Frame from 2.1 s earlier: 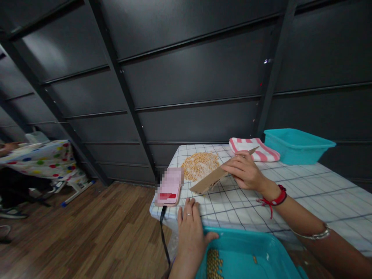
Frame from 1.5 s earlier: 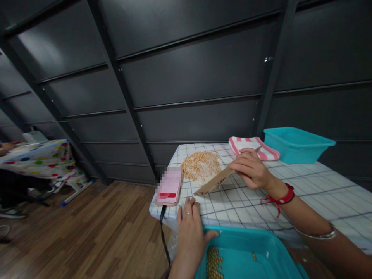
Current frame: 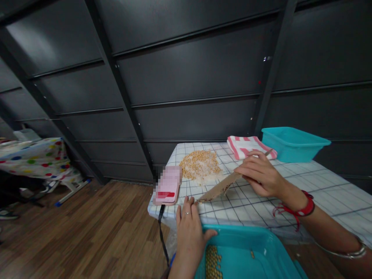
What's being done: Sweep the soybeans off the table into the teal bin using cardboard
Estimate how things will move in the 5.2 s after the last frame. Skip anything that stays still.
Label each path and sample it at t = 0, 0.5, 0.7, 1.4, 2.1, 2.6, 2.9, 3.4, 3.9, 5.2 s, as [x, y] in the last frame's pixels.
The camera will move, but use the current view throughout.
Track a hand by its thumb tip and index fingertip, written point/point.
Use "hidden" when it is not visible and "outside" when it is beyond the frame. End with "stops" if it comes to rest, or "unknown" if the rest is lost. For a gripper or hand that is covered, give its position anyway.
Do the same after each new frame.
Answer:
brown cardboard sheet: [230, 179] [237, 187] [238, 190] [243, 190] [249, 194] [252, 196] [253, 195] [252, 196] [252, 198] [243, 199]
right hand: [245, 174]/[233, 174] [254, 182]/[242, 182] [258, 185]/[244, 184] [262, 186]/[248, 186] [270, 190]/[255, 190] [272, 192]/[256, 193] [275, 193]/[258, 193] [274, 193]/[257, 193] [274, 194]/[257, 195] [265, 197]/[250, 197]

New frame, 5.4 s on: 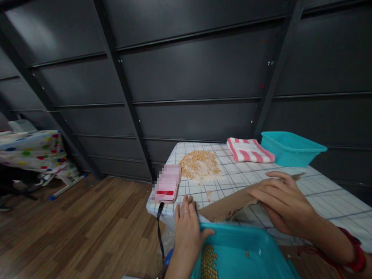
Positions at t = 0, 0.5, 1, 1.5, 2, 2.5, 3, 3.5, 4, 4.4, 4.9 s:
brown cardboard sheet: [244, 200] [245, 199] [239, 196] [257, 211] [262, 195] [262, 185] [249, 183] [247, 184] [247, 193] [247, 190] [245, 197]
right hand: [263, 196]/[248, 196] [268, 196]/[249, 196] [264, 196]/[243, 196] [284, 205]/[265, 205] [280, 192]/[262, 191] [275, 182]/[264, 180] [259, 179]/[247, 179] [257, 180]/[245, 178] [263, 191]/[247, 189] [263, 190]/[247, 187] [264, 194]/[248, 193]

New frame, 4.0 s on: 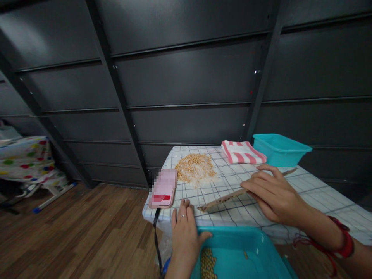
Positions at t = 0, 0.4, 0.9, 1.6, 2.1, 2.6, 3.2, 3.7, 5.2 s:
brown cardboard sheet: [241, 193] [241, 190] [240, 197] [243, 200] [244, 205] [252, 201] [253, 209] [249, 201] [263, 218]
right hand: [255, 190]/[241, 189] [256, 189]/[241, 187] [257, 193]/[242, 193] [259, 196]/[244, 198] [267, 203]/[249, 206] [270, 200]/[255, 202] [277, 209]/[259, 210] [268, 200]/[253, 201] [293, 215]/[273, 216]

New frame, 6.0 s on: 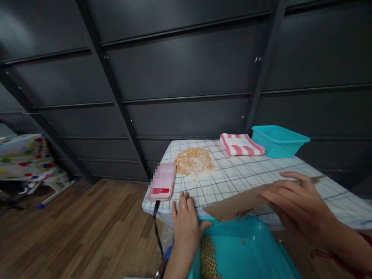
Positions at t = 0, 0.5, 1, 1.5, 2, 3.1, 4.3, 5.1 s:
brown cardboard sheet: [253, 199] [244, 187] [237, 185] [237, 187] [235, 149] [204, 151] [205, 152] [198, 161]
right hand: [276, 201]/[259, 199] [260, 192]/[246, 192] [250, 193]/[236, 190] [250, 191]/[235, 189] [244, 149]/[234, 146] [215, 150]/[204, 150] [221, 146]/[208, 147] [213, 152]/[202, 155]

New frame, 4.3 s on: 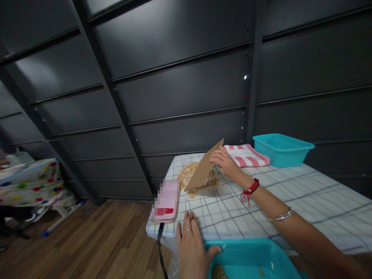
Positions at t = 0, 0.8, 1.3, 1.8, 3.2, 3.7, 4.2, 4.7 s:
brown cardboard sheet: [205, 168] [198, 178] [206, 173] [207, 179] [243, 190] [270, 229] [237, 171] [219, 166]
right hand: [220, 161]/[208, 163] [212, 168]/[202, 171] [221, 162]/[209, 166] [220, 166]/[209, 171] [260, 185]/[243, 190] [300, 229]/[279, 241] [249, 168]/[233, 168] [232, 165]/[216, 161]

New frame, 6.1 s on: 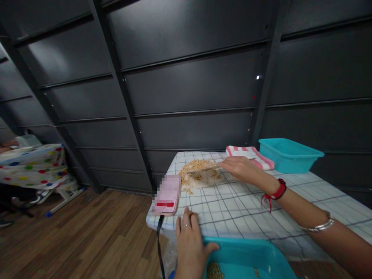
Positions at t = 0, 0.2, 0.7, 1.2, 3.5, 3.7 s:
brown cardboard sheet: [218, 167] [215, 166] [204, 169] [194, 163] [179, 165] [183, 165]
pile of soybeans: [199, 174] [199, 173] [190, 169] [198, 177] [195, 172] [197, 172]
right hand: [227, 165]/[218, 166] [223, 164]/[216, 166] [209, 169]/[206, 170] [199, 162]/[197, 164] [182, 153]/[180, 156] [185, 152]/[184, 156]

